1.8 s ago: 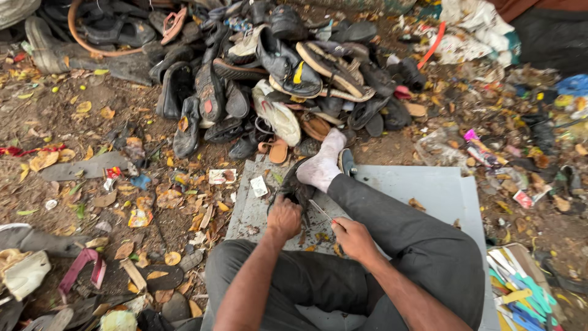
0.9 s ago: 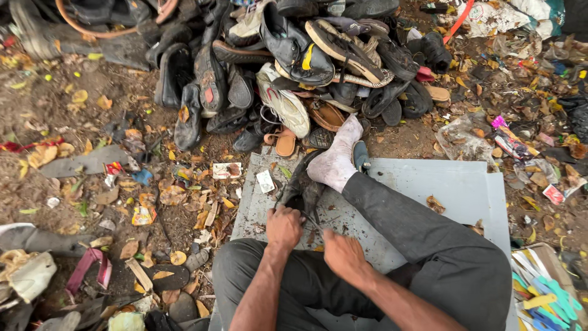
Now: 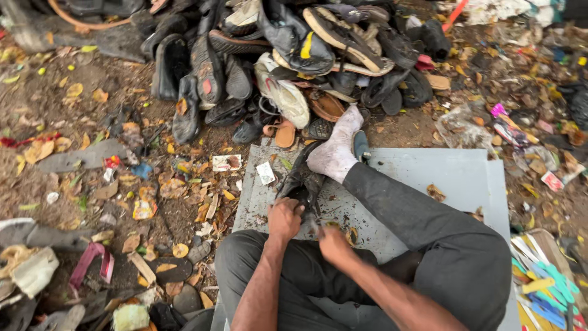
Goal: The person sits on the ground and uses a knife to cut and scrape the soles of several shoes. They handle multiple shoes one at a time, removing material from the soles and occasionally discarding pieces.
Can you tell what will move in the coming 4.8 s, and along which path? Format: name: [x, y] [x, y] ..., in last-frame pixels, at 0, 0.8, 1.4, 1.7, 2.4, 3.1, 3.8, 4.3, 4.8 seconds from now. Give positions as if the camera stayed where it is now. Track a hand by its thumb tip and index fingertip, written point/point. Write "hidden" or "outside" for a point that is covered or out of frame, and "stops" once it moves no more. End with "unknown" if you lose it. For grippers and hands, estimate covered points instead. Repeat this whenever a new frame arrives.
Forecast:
red-handled knife: [315, 227] [339, 253] hidden hidden hidden [321, 222] [319, 237] [323, 240] [327, 242]
black lace-up shoe: [301, 184] [335, 202] [348, 197] [346, 196] [330, 217] [297, 205] [300, 205] [317, 196] [326, 200]
left hand: [301, 207]/[298, 205] [348, 214]/[343, 212] [368, 213]/[369, 212] [379, 206]/[377, 208] [345, 226]/[342, 222] [316, 191]/[317, 191] [324, 218]/[298, 209] [336, 197]/[326, 205] [321, 190]/[313, 206]
right hand: [319, 233]/[320, 234] [340, 247]/[335, 253] [350, 238]/[343, 236] [343, 228]/[339, 230] [351, 232]/[344, 234] [323, 226]/[326, 228] [326, 238]/[323, 234] [341, 210]/[342, 212] [333, 228]/[333, 233]

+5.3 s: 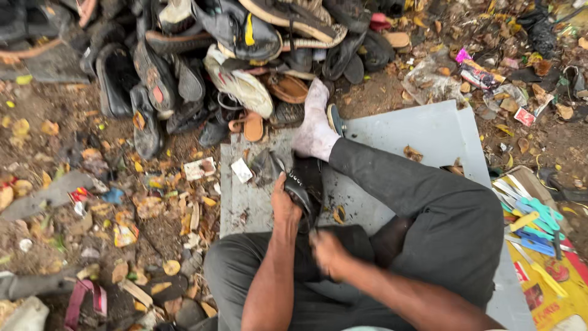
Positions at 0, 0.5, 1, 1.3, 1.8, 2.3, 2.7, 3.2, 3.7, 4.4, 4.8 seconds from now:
red-handled knife: [311, 231] [295, 244] [312, 216] [309, 178] [300, 158] [286, 164] [281, 181] [274, 201] [277, 196] [275, 213] [274, 224]
black lace-up shoe: [303, 188] [301, 188] [289, 193] [298, 199] [284, 197] [278, 198] [280, 196] [274, 186] [275, 194] [282, 197] [284, 205]
left hand: [281, 177]/[288, 177] [282, 172]/[283, 187] [230, 177]/[222, 170] [282, 183]/[274, 155] [291, 155]/[279, 159] [282, 157]/[275, 165] [276, 157]/[270, 166] [248, 163]/[246, 172] [265, 202]/[251, 207] [251, 201]/[245, 205] [254, 219]/[246, 221]
right hand: [309, 243]/[309, 255] [295, 248]/[291, 259] [318, 236]/[316, 240] [318, 186]/[316, 175] [304, 170]/[302, 160] [293, 178]/[289, 169] [292, 191]/[287, 178] [284, 216]/[276, 209] [285, 204]/[280, 195] [277, 224]/[272, 220] [279, 227]/[270, 217]

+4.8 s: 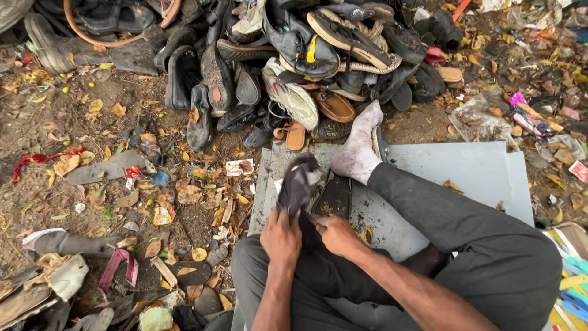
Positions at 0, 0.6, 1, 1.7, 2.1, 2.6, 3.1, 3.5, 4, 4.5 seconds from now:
red-handled knife: [312, 221] [325, 213] [333, 248] [340, 214] [347, 211] [352, 203] [364, 189] [361, 186] [347, 192] [348, 182]
black lace-up shoe: [326, 204] [325, 206] [325, 206] [327, 207] [332, 211] [332, 211] [325, 200] outside hidden hidden
black cut shoe upper: hidden [266, 201] [211, 225] hidden hidden hidden hidden hidden hidden hidden
small black shoe: [247, 87] [247, 87] [247, 87] [247, 87] [247, 87] [247, 87] [247, 87] [247, 87] [252, 65] [299, 175]
left hand: [296, 212]/[287, 212] [263, 211]/[257, 220] [202, 221]/[208, 226] [316, 204]/[300, 194] [287, 202]/[277, 195] [191, 268]/[177, 259] [310, 204]/[301, 206] [131, 189]/[131, 189] [268, 79]/[248, 63] [327, 204]/[325, 200]
right hand: [317, 225]/[309, 213] [340, 230]/[332, 223] [356, 256]/[331, 245] [350, 222]/[346, 216] [359, 223]/[354, 213] [354, 216]/[357, 205] [364, 208]/[367, 194] [363, 206]/[364, 192] [349, 205]/[351, 193] [351, 201]/[352, 187]

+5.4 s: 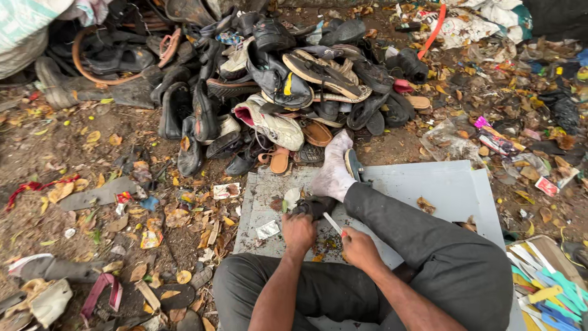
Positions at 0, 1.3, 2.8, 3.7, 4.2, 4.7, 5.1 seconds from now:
red-handled knife: [334, 224] [322, 224] [339, 234] [335, 248] [334, 253] [332, 258] [332, 248]
small black shoe: [311, 208] [315, 207] [326, 207] [327, 207] [331, 212] [334, 214] [340, 214]
left hand: [318, 222]/[312, 221] [316, 216]/[308, 223] [329, 218]/[324, 225] [330, 217]/[327, 227] [326, 213]/[328, 215] [323, 211]/[328, 210] [328, 240]/[337, 229]
right hand: [343, 234]/[342, 227] [324, 230]/[323, 238] [343, 239]/[343, 244] [336, 250]/[336, 254] [337, 252]/[338, 252] [332, 257]/[332, 260] [331, 247]/[329, 253]

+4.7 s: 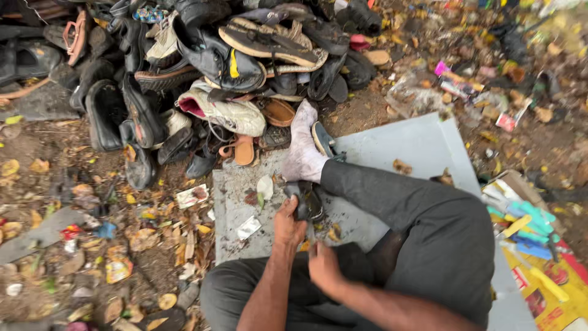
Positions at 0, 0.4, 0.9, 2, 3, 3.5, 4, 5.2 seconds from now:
red-handled knife: [311, 238] [309, 229] hidden hidden [293, 232] [300, 230] [309, 214] [310, 249]
small black shoe: [304, 200] [310, 199] [286, 208] [265, 210] [265, 207] [267, 203] [271, 201] [281, 212]
left hand: [293, 196]/[298, 193] [304, 224]/[310, 210] [305, 234]/[301, 232] [284, 193]/[281, 192] [264, 187]/[261, 188] [276, 180]/[272, 178] [282, 221]/[280, 219] [293, 213]/[293, 214]
right hand: [311, 237]/[312, 240] [308, 229]/[307, 236] [313, 238]/[312, 244] [295, 208]/[297, 209] [298, 239]/[300, 239] [308, 242]/[311, 244] [318, 225]/[319, 225] [314, 256]/[316, 260]

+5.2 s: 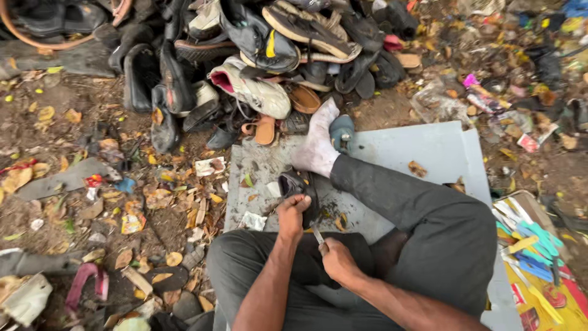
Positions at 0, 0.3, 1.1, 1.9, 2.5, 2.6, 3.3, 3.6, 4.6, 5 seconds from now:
red-handled knife: [319, 237] [322, 241] [299, 190] [320, 224] [318, 220] [340, 232] [339, 211] [318, 204] [317, 196] [326, 187]
small black shoe: [300, 193] [309, 198] [296, 191] [300, 206] [303, 202] [309, 200] [309, 200] [309, 200] [302, 195] [280, 217]
small black cut shoe upper: hidden hidden hidden hidden hidden [279, 207] [262, 202] [282, 191] hidden hidden
left hand: [308, 200]/[308, 200] [305, 197]/[306, 197] [302, 203]/[294, 205] [286, 208]/[282, 210] [283, 208]/[278, 211] [280, 208]/[277, 208] [274, 202]/[266, 203] [306, 200]/[295, 204] [297, 204]/[294, 211] [263, 227]/[275, 230]
right hand: [322, 245]/[324, 249] [321, 245]/[321, 247] [310, 199]/[300, 191] [336, 233]/[325, 226] [336, 227]/[322, 221] [356, 229]/[344, 223] [354, 217]/[346, 209] [322, 208]/[319, 198] [317, 210]/[325, 199] [324, 200]/[331, 187]

